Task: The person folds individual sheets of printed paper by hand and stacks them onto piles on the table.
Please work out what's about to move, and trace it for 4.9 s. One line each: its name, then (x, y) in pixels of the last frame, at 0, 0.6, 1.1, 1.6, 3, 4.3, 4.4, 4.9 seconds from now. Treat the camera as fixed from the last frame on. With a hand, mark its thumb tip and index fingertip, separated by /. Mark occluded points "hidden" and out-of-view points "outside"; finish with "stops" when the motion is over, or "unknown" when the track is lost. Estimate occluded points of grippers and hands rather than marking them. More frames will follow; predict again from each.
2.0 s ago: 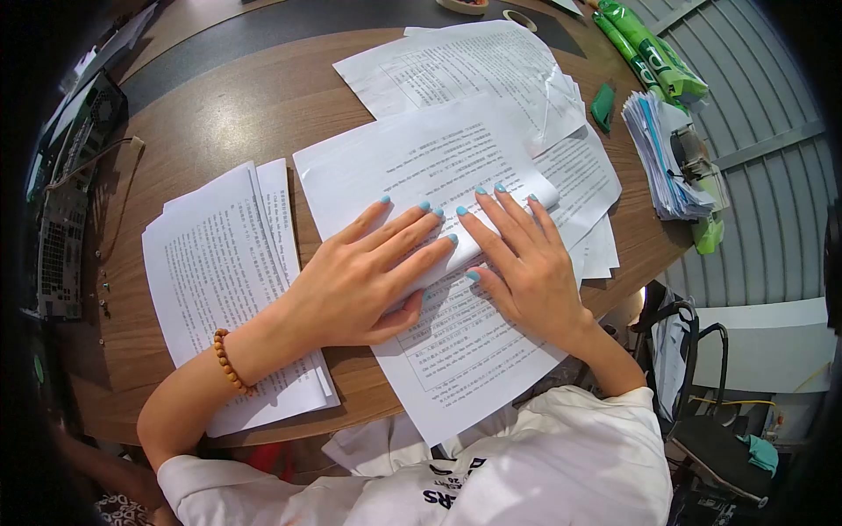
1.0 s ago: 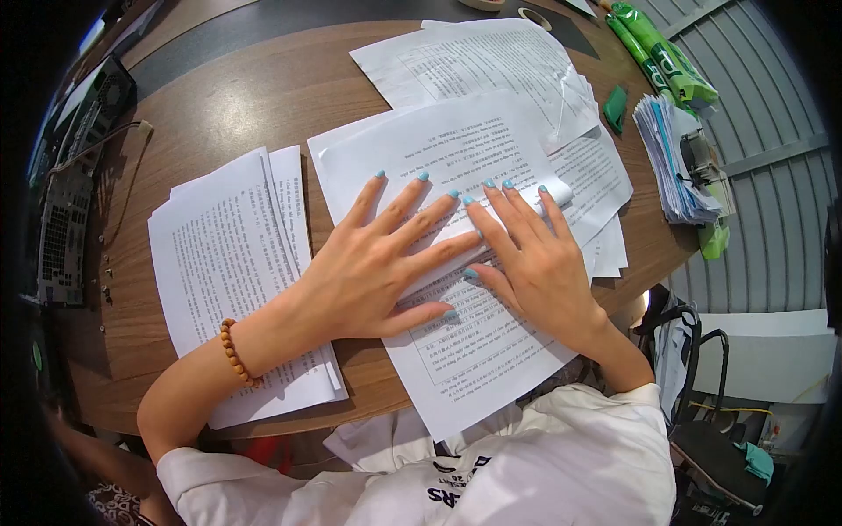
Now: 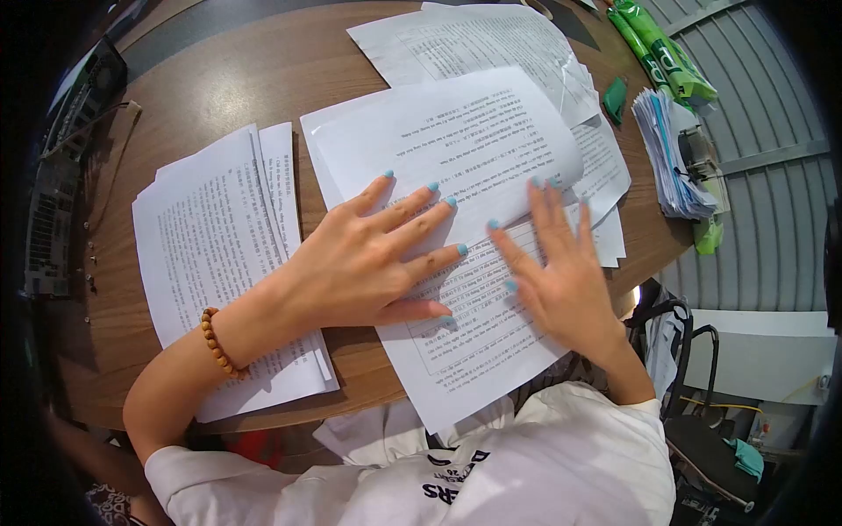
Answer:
printed paper sheet with sparse text: (445, 158) (441, 167) (438, 177) (406, 157) (213, 300) (233, 252) stops
printed paper sheet with dense text: (467, 296) (467, 296) (467, 296) (467, 296) (467, 296) (486, 245) (485, 242) (438, 190)
left hand: (438, 317)/(449, 256) (435, 318)/(435, 263) (418, 367)/(406, 297) (420, 365)/(403, 295) unknown
right hand: (502, 291)/(491, 236) (528, 258)/(507, 225) (522, 235)/(515, 213) (490, 214)/(458, 196) (280, 262)/(242, 304) (615, 342)/(617, 334) (639, 301)/(645, 293) (460, 111)/(439, 83)

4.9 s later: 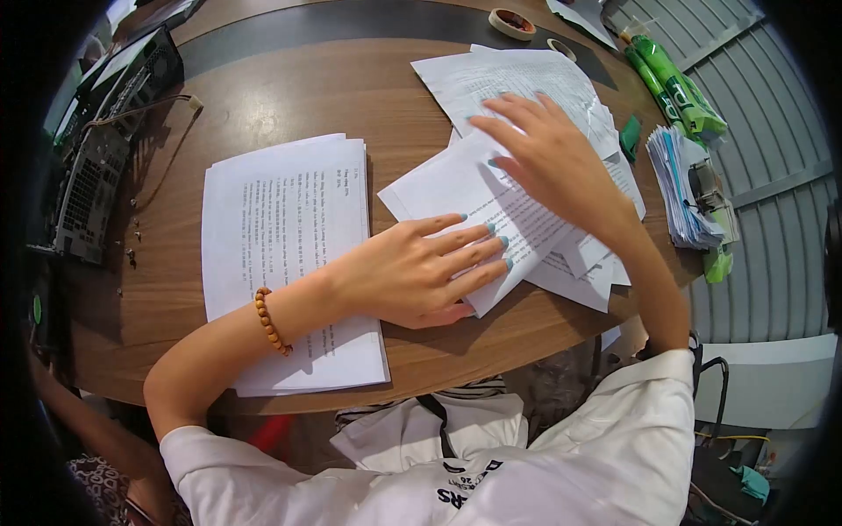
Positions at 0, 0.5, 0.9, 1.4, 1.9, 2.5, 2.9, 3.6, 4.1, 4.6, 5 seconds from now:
printed paper sheet with dense text: (480, 210) (486, 201) (488, 200) (487, 198) (490, 203) (489, 205) (493, 205) (444, 102) (290, 264) stops
left hand: (470, 309)/(497, 263) (469, 327)/(514, 272) (468, 330)/(516, 278) (468, 329)/(509, 280) (467, 328)/(502, 282) (468, 329)/(504, 278) (467, 330)/(506, 280) (297, 61)/outside outside (410, 128)/(448, 157) (419, 145)/(447, 164)
right hand: (500, 146)/(485, 122) (518, 254)/(503, 214) (519, 253)/(503, 213) (518, 254)/(500, 212) (561, 274)/(554, 216) (515, 352)/(511, 295) (543, 294)/(539, 256) (559, 113)/(532, 80) (354, 271)/(314, 269) (485, 237)/(464, 211) (555, 138)/(549, 116)

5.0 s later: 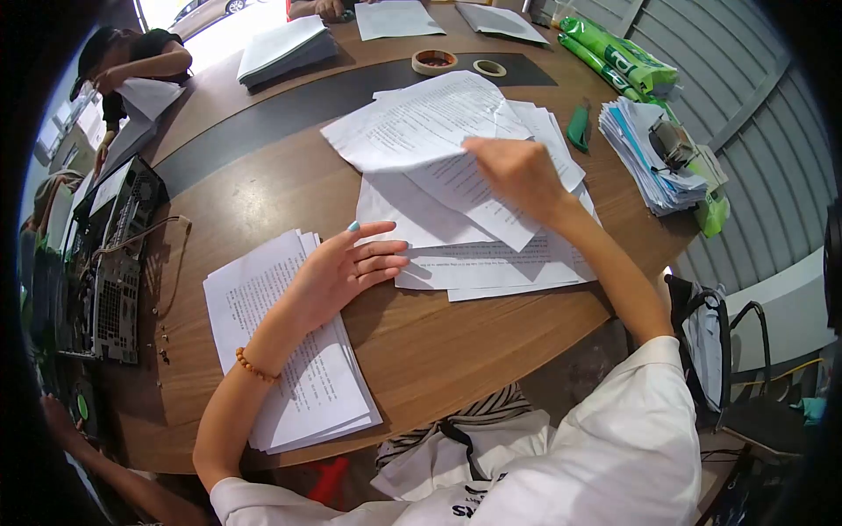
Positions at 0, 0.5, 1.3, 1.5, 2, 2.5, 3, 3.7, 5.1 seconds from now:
creased printed sheet with a table: (428, 125) (456, 285) (449, 259) (453, 263) (468, 295) (468, 293) (452, 272) (466, 231) (455, 232)
left hand: (354, 224)/(390, 227) (315, 201)/(379, 216) (376, 263)/(376, 239) (378, 262)/(379, 240) (375, 253)/(382, 234) (367, 240)/(380, 222) (355, 236)/(360, 223) (375, 249)/(371, 205) (429, 325)/(449, 286)
right hand: (485, 165)/(472, 148) (554, 301)/(554, 303) (506, 139)/(494, 157) (515, 139)/(503, 135) (523, 177)/(512, 156) (502, 175)/(496, 159) (566, 266)/(556, 246) (546, 228)/(548, 231) (504, 275)/(482, 248)

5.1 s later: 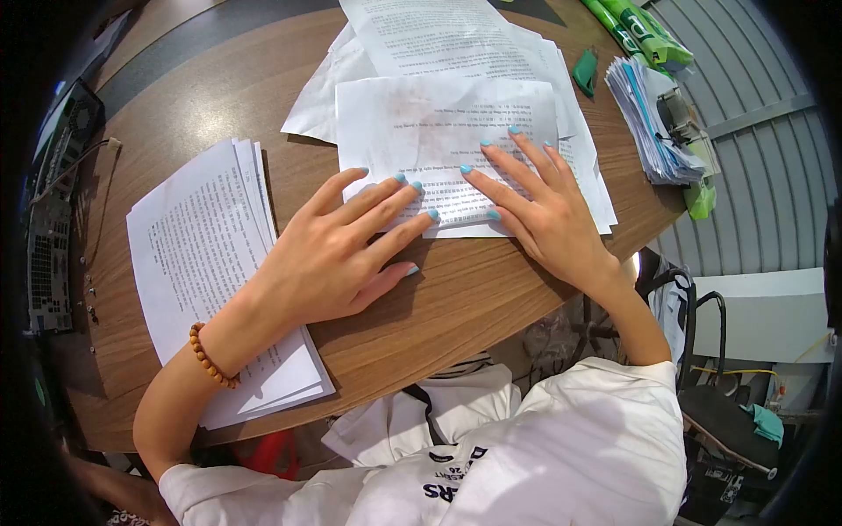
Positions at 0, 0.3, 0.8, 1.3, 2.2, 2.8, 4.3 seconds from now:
printed paper sheet with dense text: (217, 274) (217, 274) (217, 274) (217, 274) (217, 274) (217, 274) (130, 388)
creased printed sheet with a table: (445, 151) (446, 149) (449, 147) (450, 149) (450, 145) outside (145, 256)
left hand: (397, 267)/(428, 220) (404, 276)/(439, 232) (405, 277)/(437, 229) (397, 268)/(419, 236) (362, 203)/(349, 223) unknown
right hand: (494, 213)/(473, 176) (490, 214)/(473, 175) (522, 244)/(509, 224) (575, 229)/(564, 223) (485, 219)/(486, 195) (408, 9)/outside (255, 213)/(237, 213)

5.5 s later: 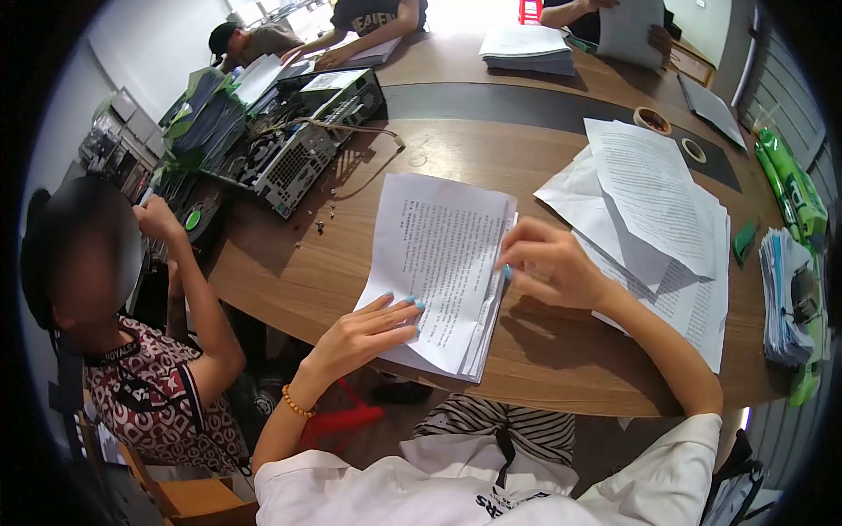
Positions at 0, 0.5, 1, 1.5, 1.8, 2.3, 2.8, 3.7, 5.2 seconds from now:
printed paper sheet with paragraphs: (647, 195) (647, 195) (647, 195) (642, 178) (632, 194) (606, 171) (590, 178) (583, 186) (580, 182)
left hand: (400, 342)/(409, 332) (501, 240)/(472, 252) (549, 162)/(542, 193) (558, 174)/(555, 210) (581, 211)/(566, 157) (557, 181)/(554, 174) (546, 165)/(534, 155) (578, 232)/(585, 204) (581, 253)/(584, 222)
right hand: (513, 277)/(502, 272) (487, 306)/(474, 282) (520, 292)/(521, 266) (656, 240)/(664, 232) (672, 244)/(674, 247) (696, 194)/(694, 127) (625, 234)/(603, 173) (604, 248)/(594, 197) (617, 263)/(621, 230)

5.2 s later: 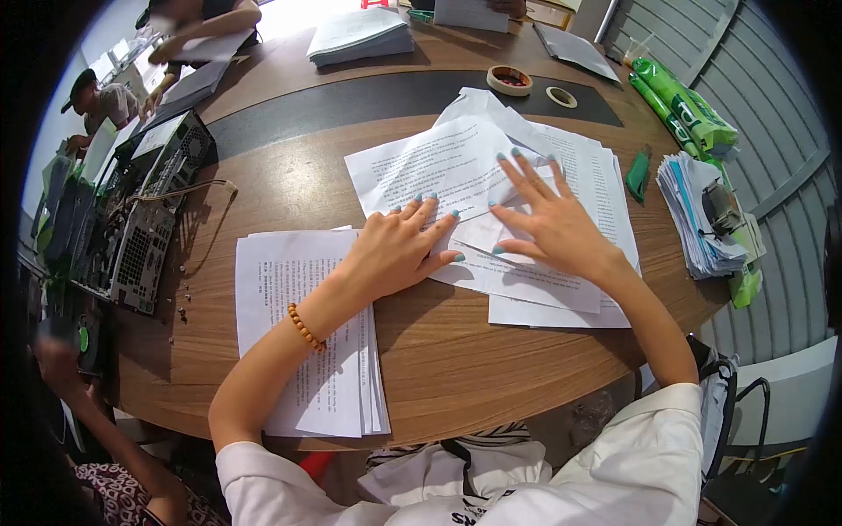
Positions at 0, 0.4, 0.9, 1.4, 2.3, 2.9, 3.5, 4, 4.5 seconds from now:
printed paper sheet with paragraphs: (434, 171) (437, 174) (434, 178) (436, 177) (397, 91) (299, 318) (303, 323) stops
crumpled blank white sheet: (500, 171) (500, 171) (500, 171) (500, 171) (500, 171) (500, 171) (500, 171) (490, 149) (497, 168)
left hand: (453, 255)/(449, 217) (454, 255)/(447, 217) (407, 242)/(387, 241) (391, 245)/(387, 238) (154, 105)/(156, 77) (263, 139)/(264, 135) (368, 180)/(370, 203) (398, 210)/(400, 202) (385, 189)/(364, 169)
right hand: (499, 252)/(494, 213) (513, 232)/(513, 191) (508, 215)/(511, 215) (470, 211)/(466, 198) (434, 111)/(440, 113) (368, 368)/(339, 362) (550, 236)/(531, 207) (539, 122)/(553, 120) (567, 109)/(565, 103)

